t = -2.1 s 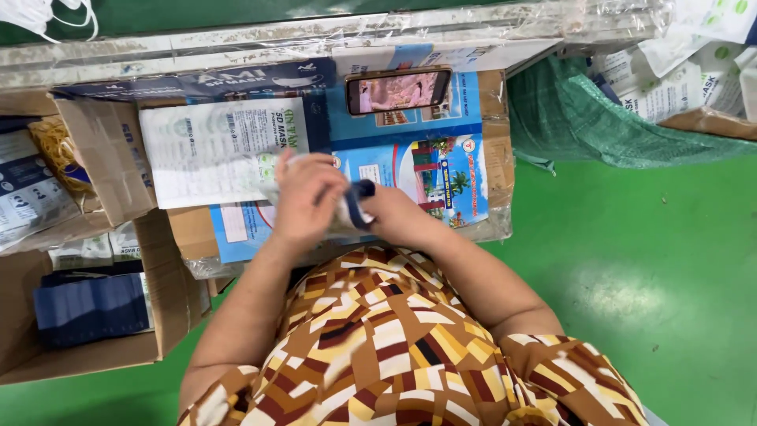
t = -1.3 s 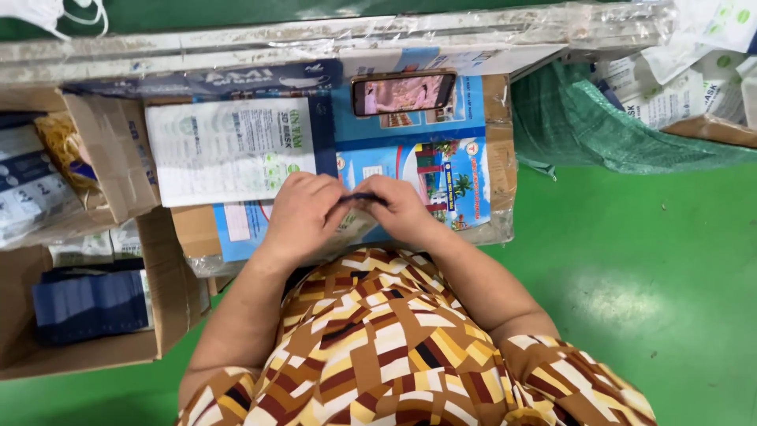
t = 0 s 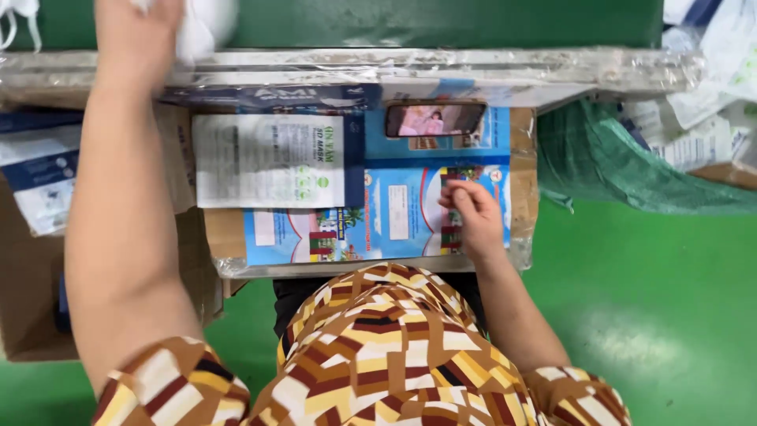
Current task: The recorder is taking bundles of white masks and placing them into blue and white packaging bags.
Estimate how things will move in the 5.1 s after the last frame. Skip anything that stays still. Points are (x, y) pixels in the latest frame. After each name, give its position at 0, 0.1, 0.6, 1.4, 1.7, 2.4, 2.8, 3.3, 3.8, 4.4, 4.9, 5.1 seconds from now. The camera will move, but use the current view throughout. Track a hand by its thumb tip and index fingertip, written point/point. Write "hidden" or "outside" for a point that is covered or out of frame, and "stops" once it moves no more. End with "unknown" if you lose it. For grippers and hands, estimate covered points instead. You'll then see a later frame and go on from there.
bundle of white masks: (250, 69) (270, 75) (381, 206) (395, 201) (431, 203) (380, 225) (406, 189) (381, 209) hidden hidden hidden hidden
blue and white mask bag: (280, 160) (280, 160) (280, 160) (280, 160) (280, 160) (284, 157) (374, 176) (360, 236) (364, 228) (379, 235) hidden hidden
bundle of white masks: hidden hidden hidden hidden hidden (131, 32) (131, 32) (131, 32) (131, 32) (131, 32) (131, 32) outside
right hand: (458, 190)/(452, 181) (434, 190)/(432, 169) (396, 218)/(398, 188) (409, 229)/(404, 209) (440, 204)/(439, 203) (392, 234)/(387, 214) (389, 198)/(397, 187) (377, 229)/(371, 214) (377, 229)/(373, 213) (386, 223)/(392, 220) (519, 167)/(514, 152) (422, 193)/(423, 189)

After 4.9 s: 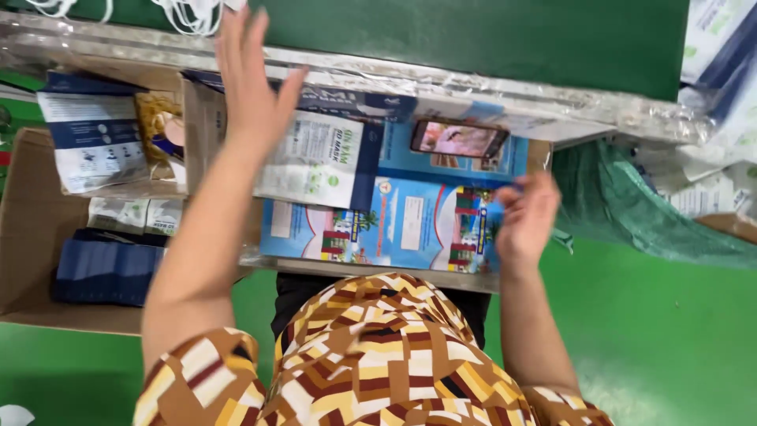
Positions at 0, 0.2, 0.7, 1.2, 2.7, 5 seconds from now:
bundle of white masks: (199, 9) outside (365, 141) (405, 202) (377, 218) hidden
blue and white mask bag: (310, 160) (310, 160) (310, 160) (310, 160) (349, 162) hidden
left hand: (300, 71)/(262, 22) (247, 3)/outside (332, 164)/(341, 143) (383, 234)/(395, 176) (372, 205)/(364, 197) unknown
right hand: (537, 192)/(534, 177) (438, 206)/(439, 202) (432, 201)/(438, 162) (395, 228)/(414, 189) (388, 225)/(393, 199) (487, 201)/(479, 193)

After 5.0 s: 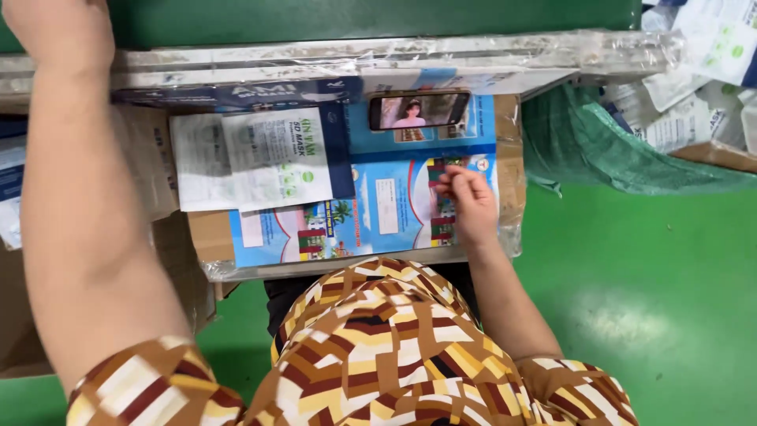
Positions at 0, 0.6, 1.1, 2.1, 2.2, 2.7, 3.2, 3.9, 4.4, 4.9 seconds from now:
bundle of white masks: hidden (374, 203) (380, 209) (418, 200) (413, 179) (383, 192) (383, 185) hidden hidden hidden
blue and white mask bag: (284, 156) (284, 156) (284, 156) (284, 156) (284, 156) (256, 158) (311, 191) (329, 240) (360, 236) (572, 91)
right hand: (461, 178)/(452, 171) (386, 217)/(392, 186) (375, 229)/(376, 189) (424, 200)/(419, 178) (417, 199)/(416, 173) (399, 216)/(386, 192) (371, 197)/(372, 184) (363, 246)/(361, 240) (368, 221)/(365, 205) (552, 142)/(528, 121)

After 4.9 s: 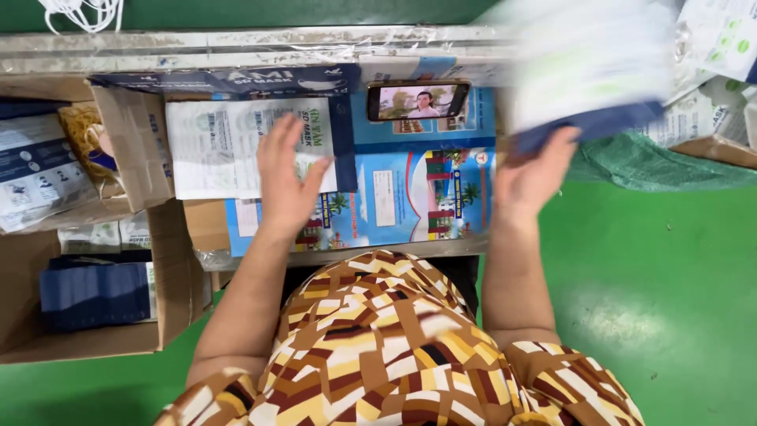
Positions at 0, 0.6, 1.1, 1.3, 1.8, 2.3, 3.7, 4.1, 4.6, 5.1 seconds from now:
bundle of white masks: (80, 12) (80, 12) (80, 12) (80, 12) outside (347, 213) (367, 186) (372, 200) (426, 163) (383, 174)
blue and white mask bag: (260, 147) (226, 147) (251, 150) stops
stack of blue and white mask bags: (258, 149) (224, 148) (241, 148) stops
left hand: (333, 165)/(310, 127) (297, 177)/(270, 142) (243, 98)/(178, 40) (199, 26)/outside (165, 9)/outside (323, 221)/(337, 209) (354, 201)/(350, 151) (359, 208)/(374, 174) (330, 162)/(319, 137) (326, 141)/(313, 130)
right hand: (559, 128)/(534, 106) (453, 150)/(445, 147) (388, 184)/(390, 178) (391, 184)/(393, 178) (394, 176)/(393, 169) (410, 159)/(401, 148) (369, 211)/(380, 176) (379, 209)/(374, 195) (430, 178)/(426, 157) (402, 197)/(385, 171)

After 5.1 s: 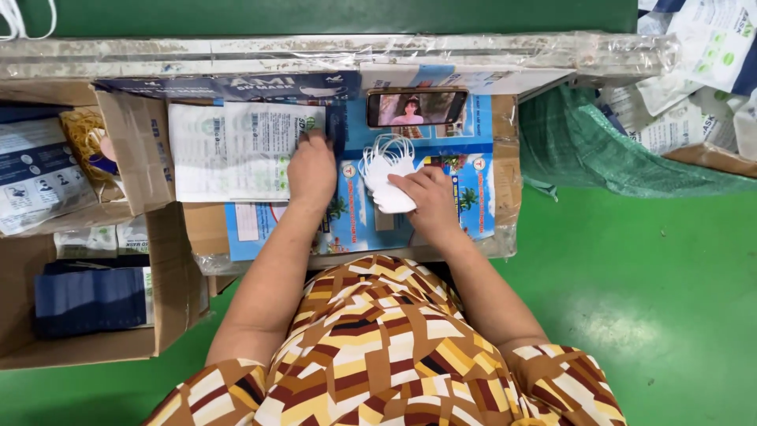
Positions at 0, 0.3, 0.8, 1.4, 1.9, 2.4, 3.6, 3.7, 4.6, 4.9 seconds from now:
bundle of white masks: (390, 180) (389, 180) (351, 199) (379, 187) hidden hidden hidden hidden hidden hidden
blue and white mask bag: (260, 151) (262, 152) (320, 150) (330, 174) (345, 213) (347, 210) (360, 235) (364, 234) hidden hidden
bundle of white masks: hidden (122, 19) (122, 19) (122, 19) (122, 19) (122, 19) (122, 19) (122, 19) outside outside
left hand: (331, 145)/(318, 134) (330, 155)/(318, 135) (349, 181)/(337, 181) (361, 194)/(352, 191) (353, 191)/(351, 191) (324, 177)/(321, 176) (352, 207)/(350, 201) (355, 212)/(351, 204) outside outside
right hand: (406, 201)/(390, 176) (407, 197)/(390, 180) (363, 206)/(365, 185) (365, 212)/(361, 209) (371, 227)/(365, 221) (369, 217)/(369, 201) (382, 216)/(393, 210) (385, 221)/(394, 215) (401, 192)/(398, 186) (398, 200)/(396, 194)

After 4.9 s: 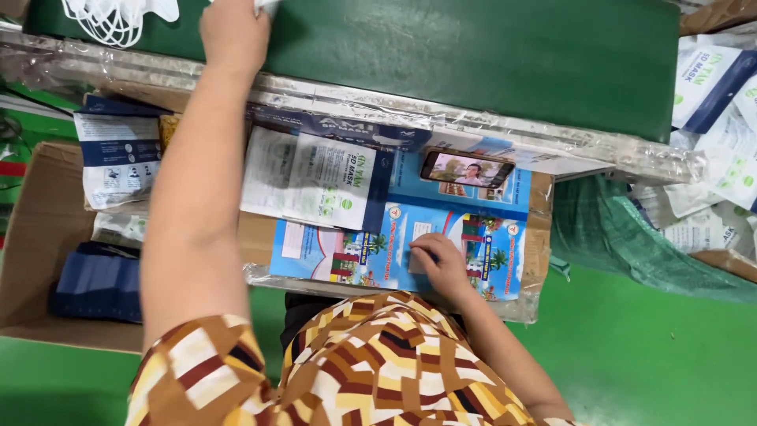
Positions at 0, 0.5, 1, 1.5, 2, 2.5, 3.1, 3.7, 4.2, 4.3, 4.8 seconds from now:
bundle of white masks: (254, 6) (427, 224) (432, 239) (432, 242) (480, 220) (405, 240) (407, 240) hidden hidden hidden hidden
blue and white mask bag: (325, 181) (325, 181) (325, 181) (325, 181) (321, 190) (361, 192) (372, 257) (384, 259) (396, 269) (400, 271) (404, 272)
left hand: (261, 15)/(255, 5) (388, 239)/(374, 181) (377, 246)/(398, 200) (395, 249)/(420, 215) (358, 207)/(355, 185) (367, 221)/(356, 223) (375, 220)/(368, 199) (376, 231)/(367, 227) (381, 248)/(378, 241) (385, 251)/(378, 246) (389, 253)/(384, 247)
right hand: (418, 252)/(416, 245) (418, 230)/(426, 208) (399, 253)/(432, 209) (404, 265)/(403, 226) (462, 231)/(462, 228) (386, 245)/(390, 222) (379, 262)/(374, 250) (389, 263)/(390, 241) (392, 258)/(392, 240) (397, 254)/(395, 243) (397, 253)/(397, 246)

